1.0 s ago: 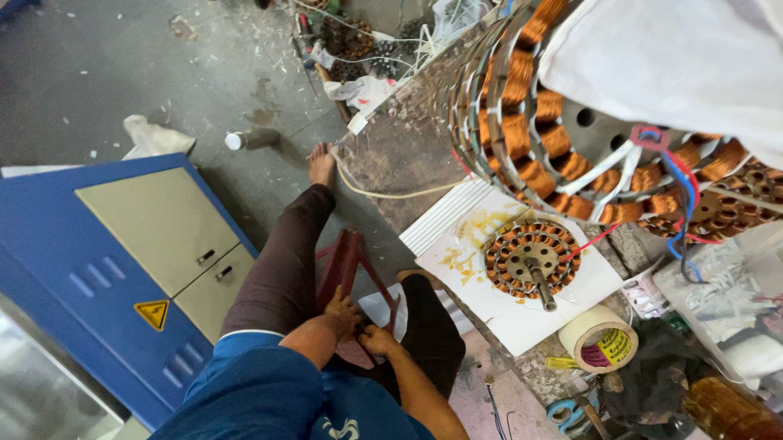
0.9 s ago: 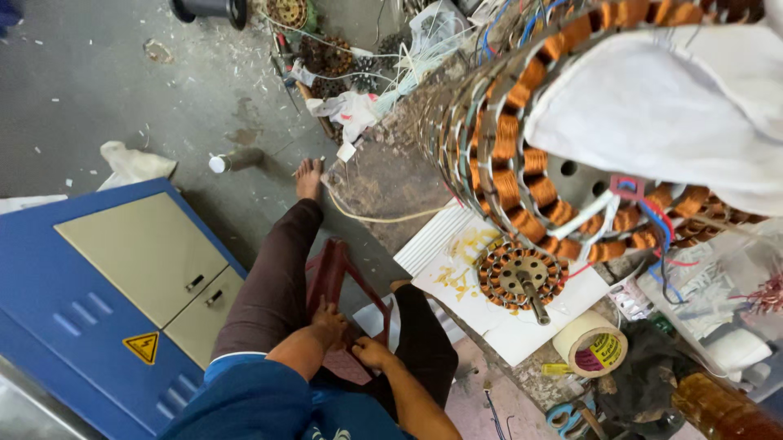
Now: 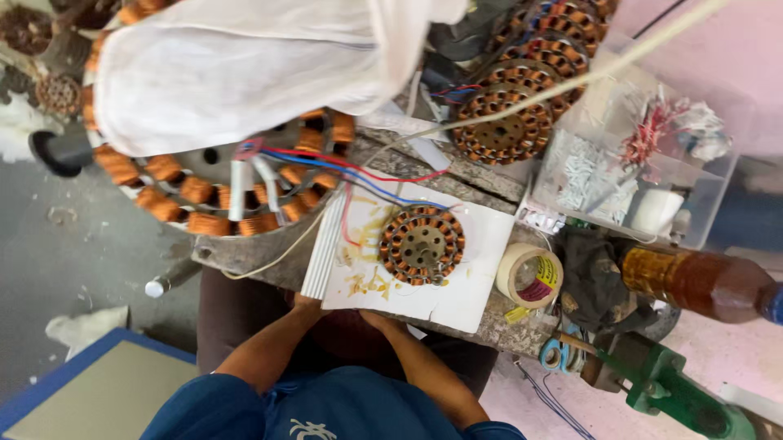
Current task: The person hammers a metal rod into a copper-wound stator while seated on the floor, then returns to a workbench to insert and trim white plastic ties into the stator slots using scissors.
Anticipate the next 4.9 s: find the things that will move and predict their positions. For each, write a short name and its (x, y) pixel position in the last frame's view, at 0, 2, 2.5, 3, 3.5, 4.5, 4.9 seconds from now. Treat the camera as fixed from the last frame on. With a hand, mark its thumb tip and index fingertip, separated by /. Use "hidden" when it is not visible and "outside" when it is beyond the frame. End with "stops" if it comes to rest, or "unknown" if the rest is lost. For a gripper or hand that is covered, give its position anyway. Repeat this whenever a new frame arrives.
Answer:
copper-wound stator: (421, 244) (421, 244) (421, 244) (421, 244) (405, 253) (391, 253) (387, 267)
metal shaft rod: (427, 258) (427, 258) (427, 258) (427, 258) (401, 231) (402, 224) (397, 252)
red plastic stool: (346, 332) (341, 293) stops
left hand: (349, 293)/(346, 272) (281, 334)/(265, 331) (279, 347)/(276, 336) (377, 313)/(385, 292) (407, 241)/(397, 220) (401, 239)/(400, 221) (382, 275)/(399, 231)
right hand: (353, 290)/(361, 275) outside (438, 364)/(436, 369) (419, 282)/(424, 279) (425, 274)/(429, 273) (406, 278)/(425, 271) (433, 267)/(447, 262)

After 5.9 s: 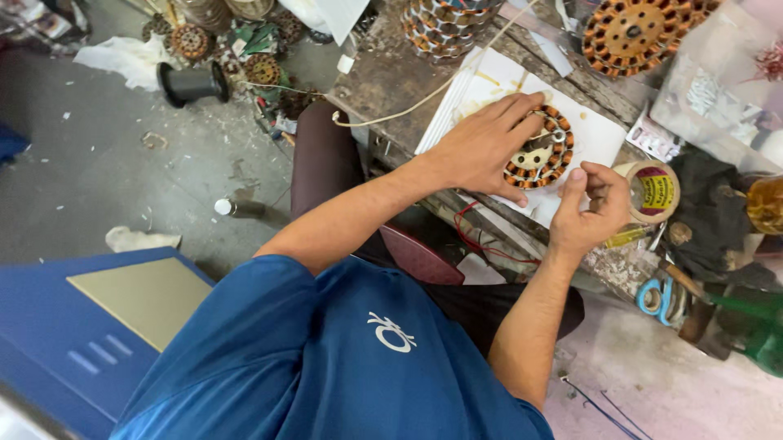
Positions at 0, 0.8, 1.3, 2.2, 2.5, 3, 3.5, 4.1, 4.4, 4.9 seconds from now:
copper-wound stator: (533, 147) (541, 140) (539, 174) (10, 257) outside outside outside outside outside (27, 86)
metal shaft rod: (544, 139) (550, 143) (348, 187) outside outside outside outside outside outside (8, 68)
left hand: (519, 203)/(539, 122) (531, 204)/(573, 94) (540, 223)/(558, 135) (30, 273)/outside (9, 283)/outside (11, 223)/outside outside outside outside (24, 89)/(42, 80)
right hand: (582, 167)/(589, 168) (578, 162)/(584, 159) (570, 192)/(586, 183) (400, 201)/(406, 195) (290, 170)/(293, 166) (240, 136)/(247, 137) (171, 105)/(176, 108) (115, 153)/(134, 163) (65, 148)/(88, 158) (178, 141)/(184, 146)

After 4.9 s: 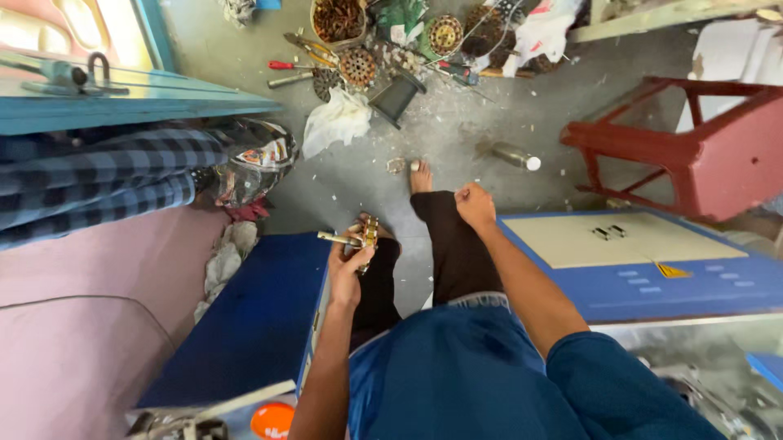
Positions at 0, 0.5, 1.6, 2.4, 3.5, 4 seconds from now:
copper-wound stator: (362, 242) (373, 159) (349, 143) (342, 143) stops
metal shaft rod: (339, 238) (355, 156) (335, 139) (328, 139) stops
black plastic spool: (398, 95) (398, 95) (498, 125) (476, 94) stops
green plastic packet: (401, 20) (401, 20) (401, 20) (401, 20) (438, 0) outside
left hand: (371, 249)/(360, 226) (379, 159)/(371, 155) (358, 148)/(344, 143) (354, 150)/(338, 143) stops
right hand: (460, 188)/(465, 189) (401, 133)/(403, 107) (528, 116)/(520, 108) (433, 90)/(419, 84) (400, 2)/(408, 1) (371, 23)/(365, 2)

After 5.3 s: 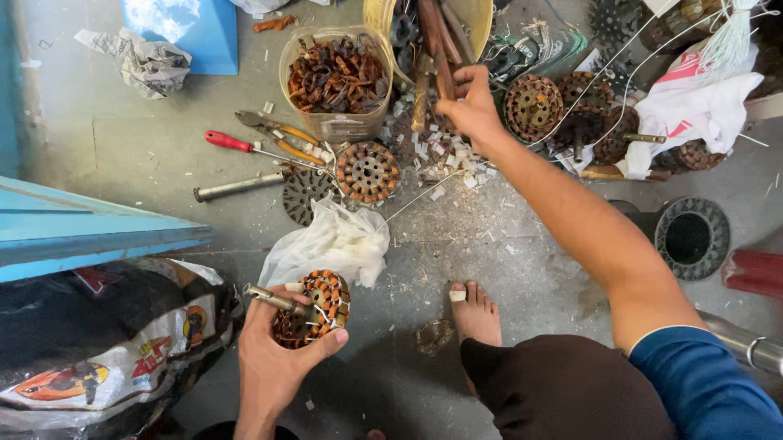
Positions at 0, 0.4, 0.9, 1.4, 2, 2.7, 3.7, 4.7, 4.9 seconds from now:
copper-wound stator: (311, 309) (316, 312) (360, 278) (393, 248) (420, 239) (423, 243) (445, 290) (403, 221) (411, 227)
metal shaft rod: (278, 301) (284, 301) (327, 262) (357, 234) (442, 253) (439, 253) (478, 276) (423, 233) (431, 246)
wooden-handled hammer: (438, 51) (450, 38) (564, 134) (520, 290) (562, 343) (486, 307) (498, 257) (512, 310) (476, 291)
left hand: (343, 332)/(304, 304) (347, 336)/(306, 305) (373, 300)/(357, 270) (398, 276)/(391, 228) (413, 275)/(435, 237) (408, 263)/(430, 220) (449, 334)/(455, 265) (367, 196)/(415, 192) (379, 199)/(423, 196)
right hand: (440, 106)/(453, 81) (456, 88)/(457, 79) (530, 163)/(547, 177) (503, 307)/(509, 298) (508, 346)/(508, 334) (515, 355)/(516, 348) (480, 274)/(474, 241) (479, 319)/(470, 296) (475, 324)/(466, 307)

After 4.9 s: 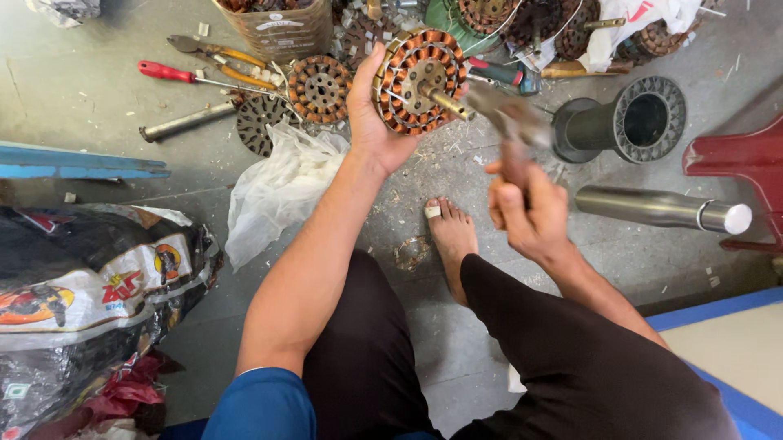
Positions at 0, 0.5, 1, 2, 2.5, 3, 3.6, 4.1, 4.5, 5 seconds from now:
copper-wound stator: (420, 83) (403, 72) (409, 79) (397, 68) (395, 62) (365, 74) (372, 71) (369, 73) (372, 61) (363, 63)
metal shaft rod: (449, 104) (429, 81) (435, 95) (419, 76) (419, 66) (385, 73) (393, 71) (389, 73) (393, 62) (382, 59)
wooden-handled hammer: (514, 144) (655, 238) (564, 139) (610, 168) (470, 130) (639, 191) (549, 117) (649, 226) (611, 194) (453, 102)
left hand: (372, 46)/(430, 40) (352, 45)/(418, 34) (367, 49)/(423, 39) (350, 40)/(405, 33) (341, 39)/(393, 26) (320, 56)/(370, 42) (324, 54)/(373, 37) (319, 51)/(366, 37) (320, 45)/(372, 30) (318, 41)/(368, 25)
right hand: (516, 186)/(502, 173) (537, 211)/(526, 208) (541, 195)/(533, 196) (529, 204)/(531, 185) (501, 190)/(503, 187) (532, 180)/(518, 175) (514, 166)/(514, 157) (516, 177)/(512, 163) (506, 156)/(501, 162) (470, 131)/(470, 126)

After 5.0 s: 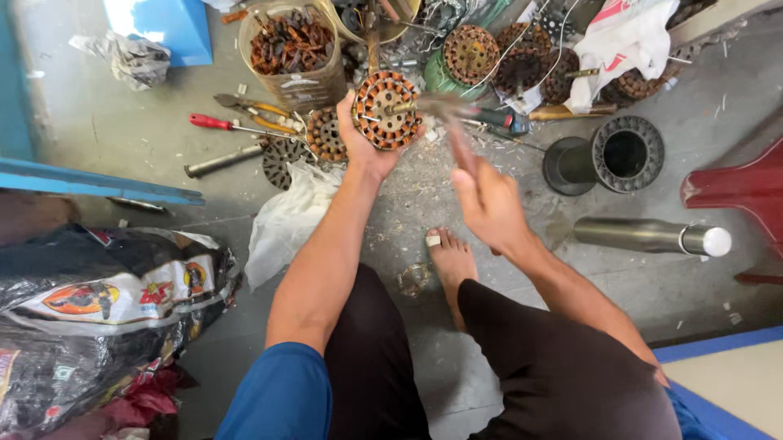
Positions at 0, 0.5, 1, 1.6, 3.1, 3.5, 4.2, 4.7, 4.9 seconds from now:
copper-wound stator: (387, 110) (383, 112) (402, 106) (395, 126) (392, 124) (395, 124) (420, 147) (432, 182) (396, 173)
metal shaft rod: (404, 108) (400, 109) (423, 106) (415, 123) (412, 125) (404, 127) (403, 177) (403, 215) (402, 232)
wooden-handled hammer: (461, 147) (658, 187) (612, 228) (531, 183) (488, 161) (471, 172) (467, 169) hidden hidden
left hand: (350, 91)/(393, 80) (348, 96)/(392, 85) (361, 96)/(399, 84) (361, 102)/(401, 90) (358, 102)/(397, 94) (362, 103)/(406, 94) (398, 115)/(445, 119) (404, 149)/(463, 147) (372, 139)/(430, 136)
right hand: (475, 172)/(476, 168) (558, 192)/(553, 206) (495, 185)/(499, 181) (493, 205)/(492, 203) (485, 191)/(486, 194) (469, 194)/(470, 198) (468, 181)/(476, 159) (457, 173)/(452, 157) (458, 152)/(457, 146)

